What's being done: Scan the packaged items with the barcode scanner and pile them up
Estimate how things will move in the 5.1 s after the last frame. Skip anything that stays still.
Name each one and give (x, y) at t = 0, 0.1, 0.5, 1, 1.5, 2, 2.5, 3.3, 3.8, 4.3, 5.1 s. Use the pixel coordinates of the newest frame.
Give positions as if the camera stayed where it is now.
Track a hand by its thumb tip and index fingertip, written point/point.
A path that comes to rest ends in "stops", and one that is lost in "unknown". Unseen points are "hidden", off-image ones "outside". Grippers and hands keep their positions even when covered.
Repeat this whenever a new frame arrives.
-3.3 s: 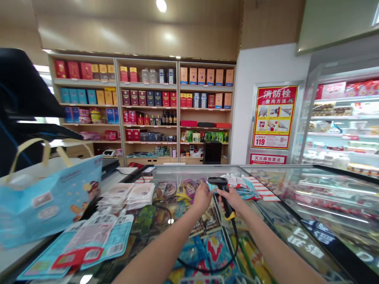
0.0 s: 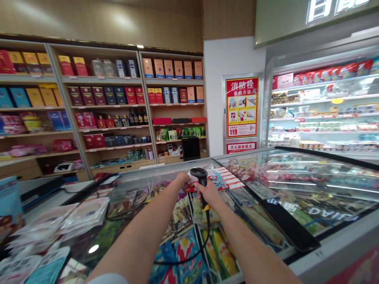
black and yellow barcode scanner: (202, 183) (202, 183) (193, 198) (192, 201) (193, 203) (169, 212) (79, 262) (124, 234) (200, 191) (202, 189) (196, 198)
red and white spouted pouch: hidden hidden (166, 187) (168, 185) (168, 187) (145, 194) outside outside stops
red and white spouted pouch: hidden hidden hidden hidden hidden hidden hidden hidden hidden (189, 184) (168, 183)
right hand: (195, 184)/(199, 184) (194, 185)/(199, 185) (183, 198)/(189, 198) (185, 204)/(190, 203) (185, 206)/(191, 206) (159, 213)/(167, 215) (56, 272)/(75, 264) (109, 236)/(119, 239) (192, 190)/(198, 193) (193, 190)/(199, 191) (188, 201)/(193, 199)

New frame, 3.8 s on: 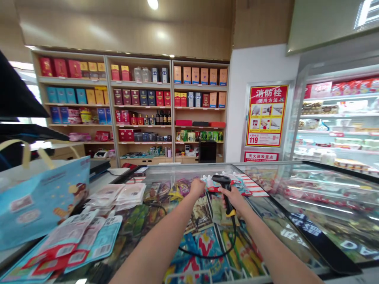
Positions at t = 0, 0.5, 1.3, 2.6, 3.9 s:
black and yellow barcode scanner: (226, 190) (227, 189) (222, 195) (210, 200) (143, 220)
red and white spouted pouch: hidden (213, 182) (195, 178) (184, 182) (98, 234)
left hand: (205, 186)/(205, 187) (210, 179)/(208, 178) (186, 178)/(188, 174) (177, 182)/(179, 177) (95, 217)/(105, 208)
right hand: (218, 188)/(223, 192) (219, 188)/(224, 190) (215, 196)/(219, 196) (202, 200)/(208, 203) (131, 222)/(139, 222)

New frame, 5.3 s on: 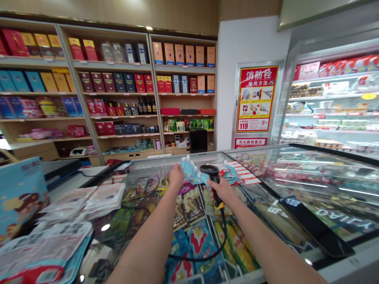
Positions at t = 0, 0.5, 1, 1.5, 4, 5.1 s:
black and yellow barcode scanner: (214, 180) (212, 182) (211, 184) (195, 193) (218, 185) (213, 197)
light blue spouted pouch: (190, 171) (189, 164) (188, 163) (167, 177) (7, 262) (7, 262)
light blue spouted pouch: hidden hidden hidden hidden (199, 179) (188, 177)
left hand: (181, 170)/(182, 169) (181, 165)/(182, 164) (181, 166)/(182, 164) (156, 179)/(159, 178) (192, 179)/(191, 180) (183, 179)/(183, 176)
right hand: (206, 181)/(211, 183) (203, 183)/(209, 185) (202, 185)/(208, 187) (185, 193)/(192, 198) (209, 185)/(213, 187) (205, 199)/(210, 199)

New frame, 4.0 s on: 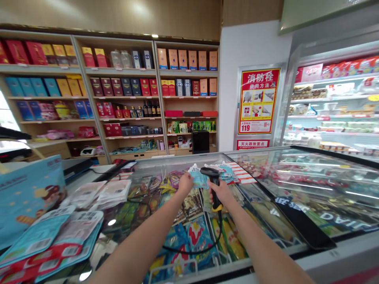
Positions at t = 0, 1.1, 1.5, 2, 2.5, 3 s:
black and yellow barcode scanner: (214, 183) (209, 193) (208, 194) (203, 195) (151, 212) (108, 229)
light blue spouted pouch: (198, 177) (188, 176) (188, 176) (177, 179) (111, 198) (57, 232)
left hand: (192, 177)/(191, 178) (183, 178)/(183, 174) (183, 178)/(183, 174) (172, 179)/(173, 176) (95, 201)/(98, 197) (33, 235)/(36, 232)
right hand: (206, 183)/(210, 185) (202, 195)/(207, 196) (201, 196)/(207, 198) (196, 193)/(201, 195) (141, 211)/(148, 214) (92, 233)/(106, 230)

